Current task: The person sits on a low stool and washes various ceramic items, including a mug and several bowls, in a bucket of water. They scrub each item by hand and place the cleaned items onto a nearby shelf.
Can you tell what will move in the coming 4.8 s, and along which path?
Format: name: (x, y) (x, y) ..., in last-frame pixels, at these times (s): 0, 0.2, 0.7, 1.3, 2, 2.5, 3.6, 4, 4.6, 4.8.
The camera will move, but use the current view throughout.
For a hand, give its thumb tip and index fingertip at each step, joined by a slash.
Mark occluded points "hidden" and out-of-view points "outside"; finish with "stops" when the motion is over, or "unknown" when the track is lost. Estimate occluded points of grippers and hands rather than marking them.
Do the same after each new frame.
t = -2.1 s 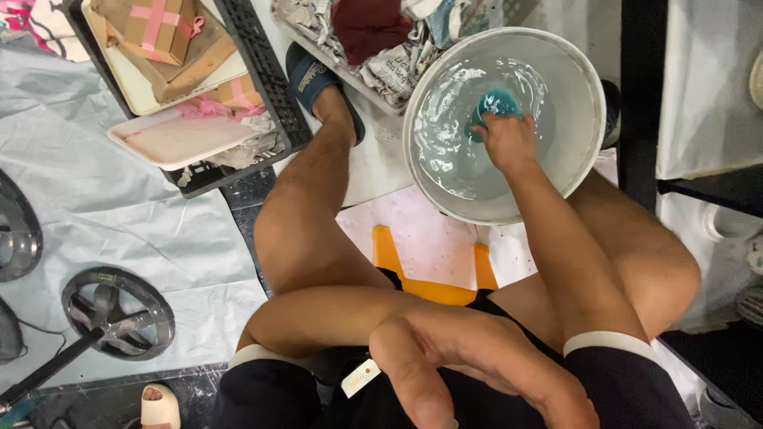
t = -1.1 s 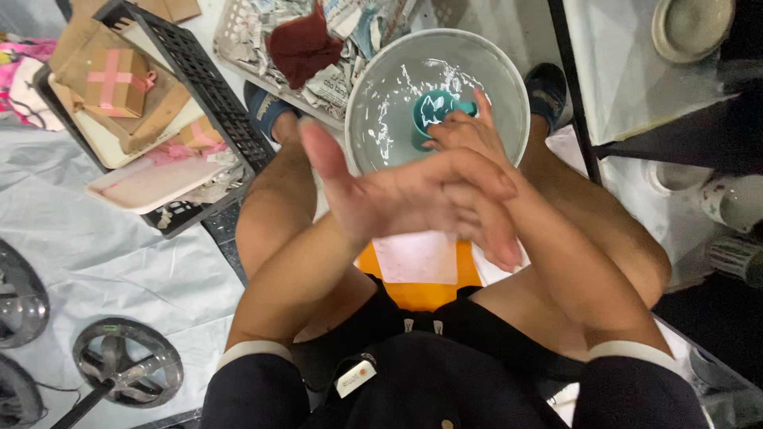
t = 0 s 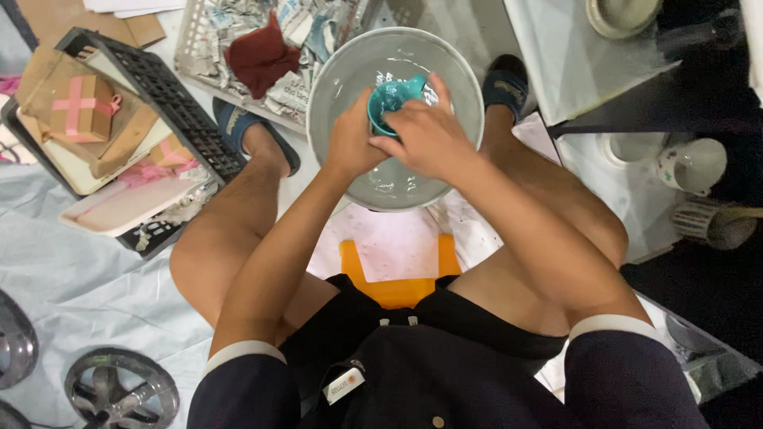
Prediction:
teal ceramic mug: (392, 106) (394, 111) (388, 115) (365, 114) (385, 112) (400, 86) (642, 209) (631, 216) (690, 225) (690, 225)
left hand: (402, 140)/(384, 97) (394, 134)/(383, 99) (394, 144)/(375, 104) (370, 143)/(344, 102) (379, 139)/(361, 96) (399, 117)/(397, 77) (471, 145)/(483, 90) (472, 147)/(489, 99) (490, 143)/(509, 96) (498, 133)/(516, 89)
right hand: (377, 144)/(393, 131) (370, 153)/(392, 148) (372, 153)/(382, 146) (401, 142)/(401, 135) (414, 120)/(411, 102) (408, 102)/(447, 62) (631, 239)/(609, 227) (619, 237)/(616, 224) (589, 200)/(631, 186) (536, 114)/(565, 77)

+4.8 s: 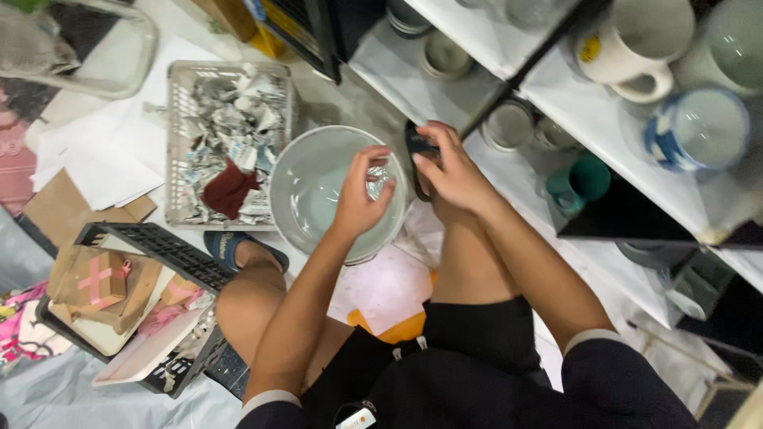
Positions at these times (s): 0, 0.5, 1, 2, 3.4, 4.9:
cream dish with brown underside: (446, 55) (452, 59) (431, 74) (330, 166) (346, 194) (321, 193)
left hand: (392, 182)/(386, 150) (391, 184)/(390, 151) (385, 196)/(389, 164) (312, 222)/(296, 198) (306, 210)/(302, 201) (316, 198)/(307, 182)
right hand: (420, 159)/(425, 129) (429, 87)/(456, 69) (420, 98)/(434, 81) (339, 157)/(339, 149) (359, 180)/(358, 178) (330, 176)/(328, 174)

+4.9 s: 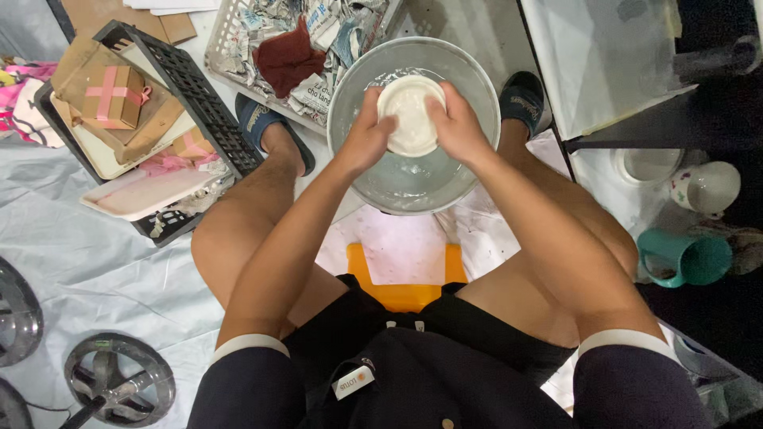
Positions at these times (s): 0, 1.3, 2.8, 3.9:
cream dish with brown underside: (411, 116) (421, 104) (409, 160) (415, 130)
left hand: (397, 116)/(395, 92) (403, 154)/(387, 108) (381, 130)/(371, 113) (412, 136)/(407, 117)
right hand: (426, 99)/(422, 94) (437, 101)/(429, 80) (424, 156)/(419, 144) (424, 126)/(429, 112)

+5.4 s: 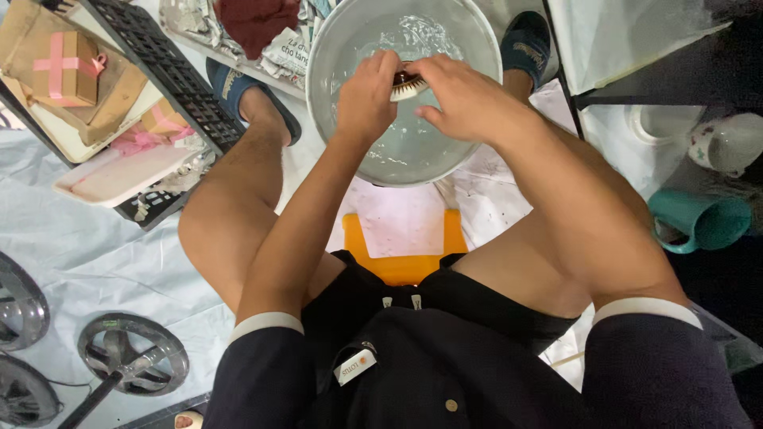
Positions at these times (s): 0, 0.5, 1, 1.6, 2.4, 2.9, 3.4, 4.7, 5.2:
cream dish with brown underside: (407, 83) (418, 105) (429, 109) (408, 83) (407, 63) (399, 46) (389, 93) (407, 64) (408, 55)
left hand: (389, 90)/(395, 69) (411, 95)/(403, 91) (414, 98)/(415, 94) (397, 59)/(389, 53) (392, 57)/(386, 30) (385, 55)/(384, 32) (383, 93)/(382, 82) (393, 57)/(389, 45) (403, 75)/(382, 26)
right hand: (421, 113)/(413, 71) (436, 107)/(432, 75) (437, 100)/(432, 69) (419, 66)/(417, 58) (422, 55)/(427, 36) (425, 60)/(437, 10) (425, 107)/(423, 70) (418, 60)/(417, 56) (414, 62)/(419, 41)

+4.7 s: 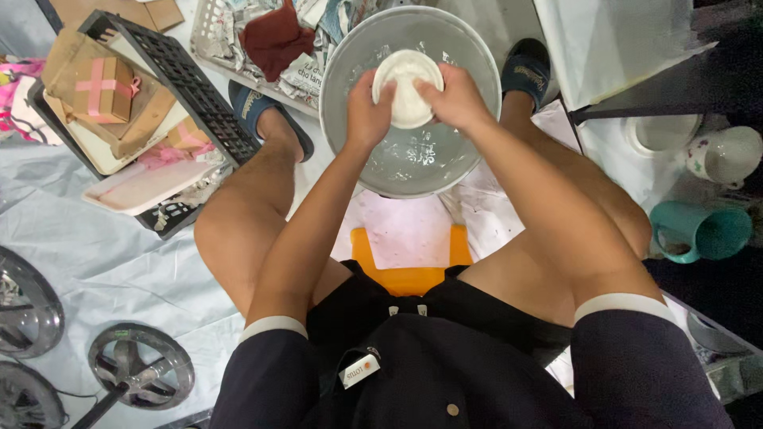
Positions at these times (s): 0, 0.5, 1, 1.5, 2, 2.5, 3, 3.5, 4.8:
cream dish with brown underside: (408, 88) (407, 80) (404, 59) (403, 71) (416, 59) (505, 82) (652, 167) (623, 121) (670, 122)
left hand: (395, 83)/(391, 72) (404, 98)/(385, 55) (396, 79)/(368, 32) (394, 149)/(379, 126) (407, 149)/(391, 140) (422, 154)/(418, 139) (422, 158)/(423, 140) (419, 160)/(423, 141) (482, 122)/(491, 104)
right hand: (418, 85)/(416, 82) (413, 86)/(418, 69) (417, 47)/(419, 24) (429, 80)/(421, 49) (428, 79)/(430, 56) (504, 80)/(528, 46) (651, 174)/(638, 166) (611, 129)/(603, 131) outside

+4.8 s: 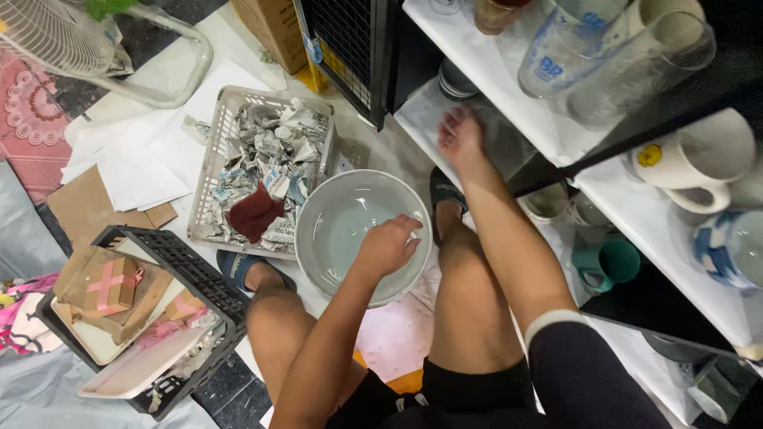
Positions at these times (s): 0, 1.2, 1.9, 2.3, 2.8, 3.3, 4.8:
blue-rimmed white bowl: (458, 77) (356, 212) (340, 252) (361, 249) (371, 254) (369, 248) (360, 228)
left hand: (417, 242)/(419, 227) (346, 208)/(350, 209) (334, 240)/(331, 239) (349, 250)/(347, 238) (356, 250)/(359, 246) (354, 244)/(355, 240) (351, 235)/(338, 220)
right hand: (463, 102)/(453, 108) (379, 220)/(383, 227) (375, 245)/(370, 229) (376, 237)/(372, 220) (378, 227)/(369, 221) (368, 226)/(365, 224) (368, 219)/(365, 205)

